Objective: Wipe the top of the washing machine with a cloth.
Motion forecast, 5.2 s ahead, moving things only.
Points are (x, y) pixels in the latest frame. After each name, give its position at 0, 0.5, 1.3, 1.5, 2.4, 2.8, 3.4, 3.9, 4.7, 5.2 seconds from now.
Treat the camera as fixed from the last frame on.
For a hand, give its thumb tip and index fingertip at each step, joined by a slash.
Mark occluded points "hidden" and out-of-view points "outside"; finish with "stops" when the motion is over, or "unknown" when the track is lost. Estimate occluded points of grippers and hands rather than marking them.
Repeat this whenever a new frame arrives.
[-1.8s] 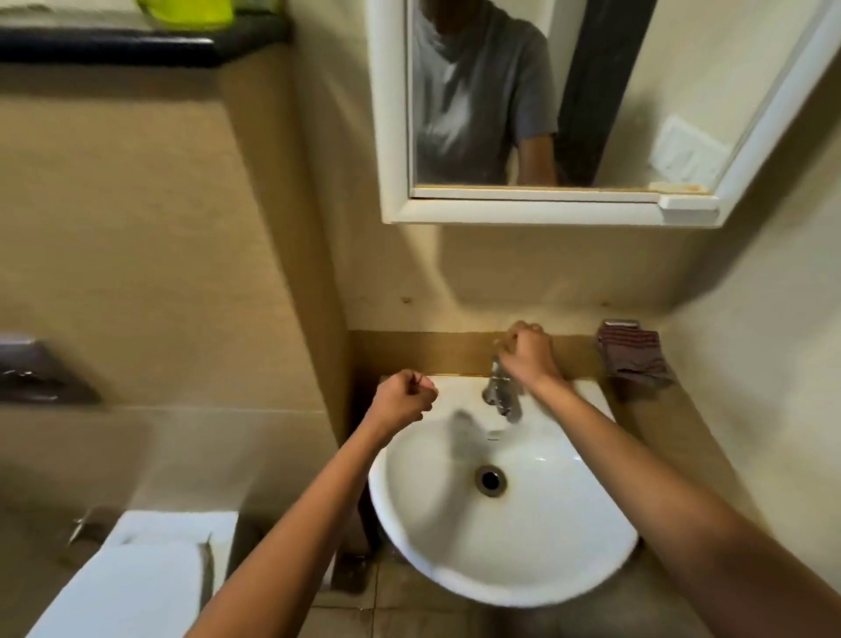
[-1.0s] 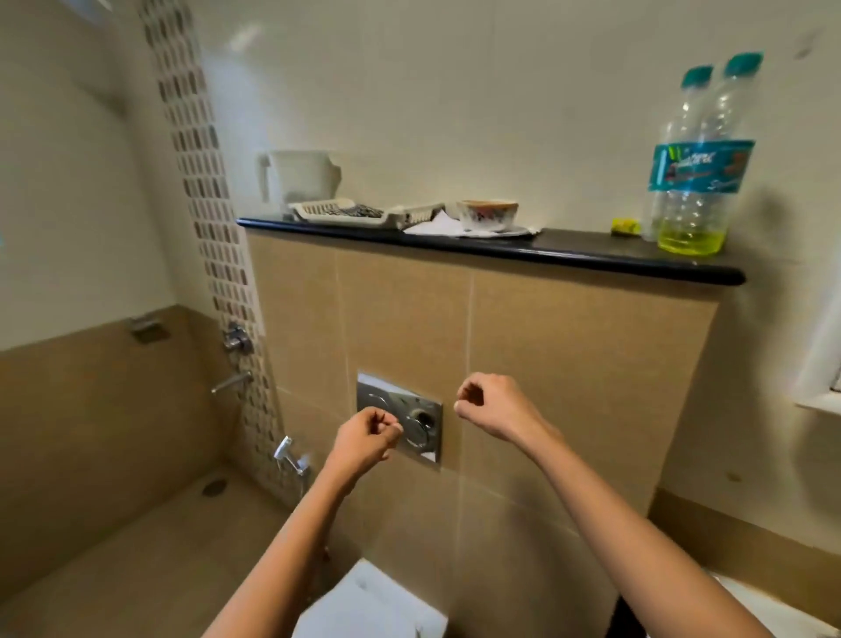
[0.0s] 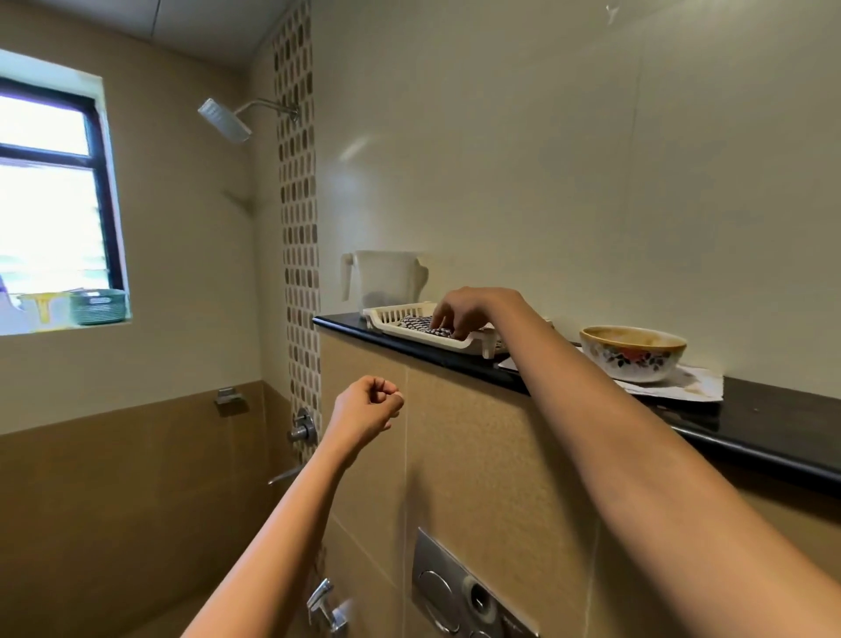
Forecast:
black-and-white checkered cloth: (426, 325) (431, 281) outside outside outside outside outside outside outside outside
left hand: (398, 396)/(395, 392) (369, 414)/(367, 409) outside unknown
right hand: (459, 335)/(433, 329) (451, 251)/(447, 250) outside outside outside outside outside outside outside outside

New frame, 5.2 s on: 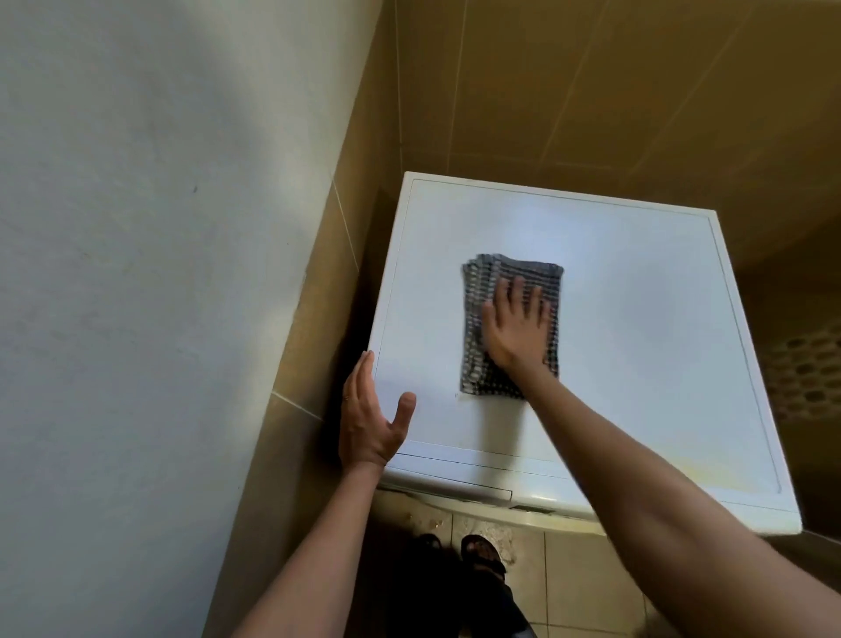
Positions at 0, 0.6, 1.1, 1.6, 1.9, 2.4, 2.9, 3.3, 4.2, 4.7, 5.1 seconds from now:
black-and-white checkered cloth: (511, 325) (529, 422) (506, 345) (597, 423) (721, 392) (492, 342) (621, 277) (474, 287) (483, 272) (477, 271) (579, 326)
left hand: (411, 384)/(374, 357) (409, 382)/(379, 360) (416, 389)/(376, 357) (427, 380)/(380, 352) (441, 333)/(404, 308) (430, 313)/(401, 298) (432, 269)/(404, 252) (434, 269)/(403, 253) (439, 262)/(397, 242) (440, 271)/(404, 257) (471, 376)/(435, 343)
right hand: (484, 305)/(506, 279) (498, 425)/(502, 379) (476, 327)/(495, 296) (566, 409)/(582, 370) (703, 365)/(731, 354) (457, 340)/(468, 303) (595, 256)/(622, 241) (443, 283)/(450, 251) (459, 273)/(454, 243) (448, 266)/(453, 234) (552, 319)/(557, 287)

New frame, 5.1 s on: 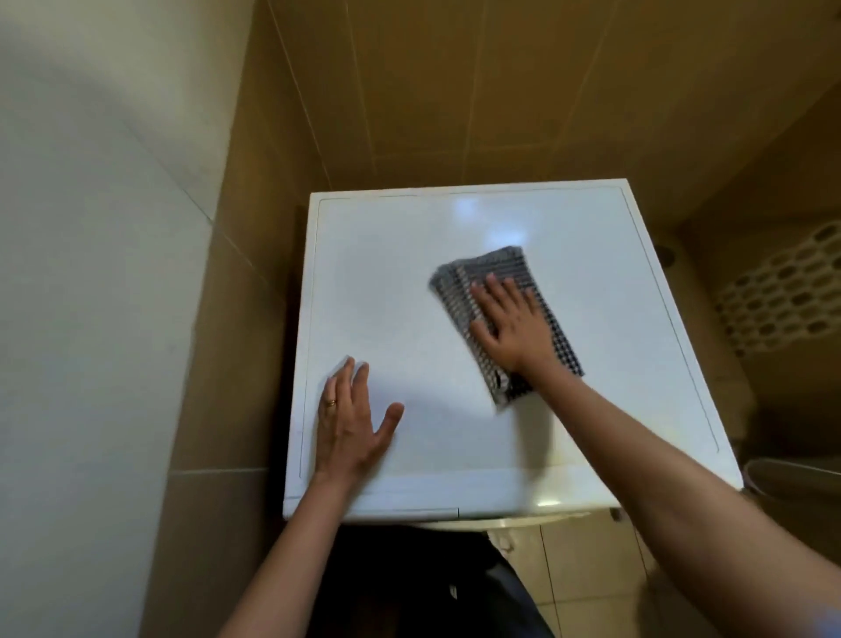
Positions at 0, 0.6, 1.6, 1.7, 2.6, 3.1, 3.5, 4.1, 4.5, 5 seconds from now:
black-and-white checkered cloth: (505, 322) (464, 437) (634, 381) (654, 349) (541, 398) (497, 449) (372, 469) (656, 472) (478, 490) (377, 492)
left hand: (398, 399)/(363, 368) (396, 438)/(361, 398) (483, 419)/(456, 389) (482, 419)/(456, 387) (463, 409)/(437, 386) (336, 451)/(318, 436) (326, 480)/(303, 468) (438, 505)/(407, 469) (396, 498)/(372, 465) (359, 509)/(334, 473)
right hand: (475, 321)/(479, 286) (434, 447)/(426, 402) (607, 363)/(623, 330) (626, 325)/(650, 303) (513, 408)/(506, 366) (461, 433)/(503, 405) (348, 522)/(346, 471) (626, 511)/(652, 453) (442, 525)/(476, 485) (389, 536)/(344, 520)

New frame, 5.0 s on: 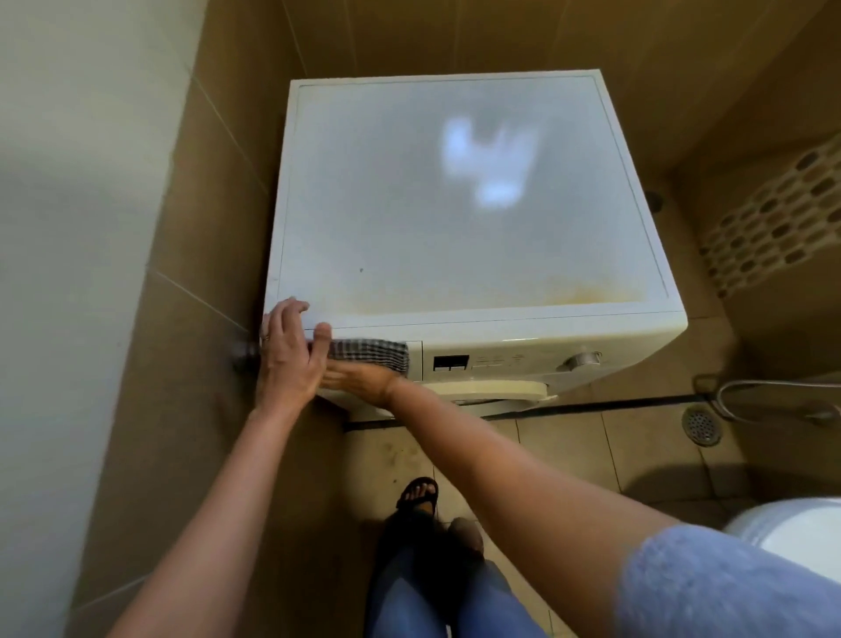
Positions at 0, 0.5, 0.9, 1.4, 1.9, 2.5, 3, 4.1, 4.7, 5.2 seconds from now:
black-and-white checkered cloth: (352, 354) (507, 326) (650, 299) (559, 327) (427, 309) (433, 294) (462, 314) outside hidden hidden
left hand: (326, 320)/(307, 308) (385, 325)/(364, 314) (394, 329)/(370, 316) (386, 323)/(369, 308) (359, 291)/(354, 293) (418, 271)/(430, 278) (432, 290)/(442, 269) outside unknown
right hand: (363, 393)/(320, 376) (487, 353)/(479, 313) (649, 319)/(657, 290) (504, 330)/(545, 312) (404, 337)/(397, 307) (462, 272)/(449, 268) (514, 308)/(509, 283) outside unknown

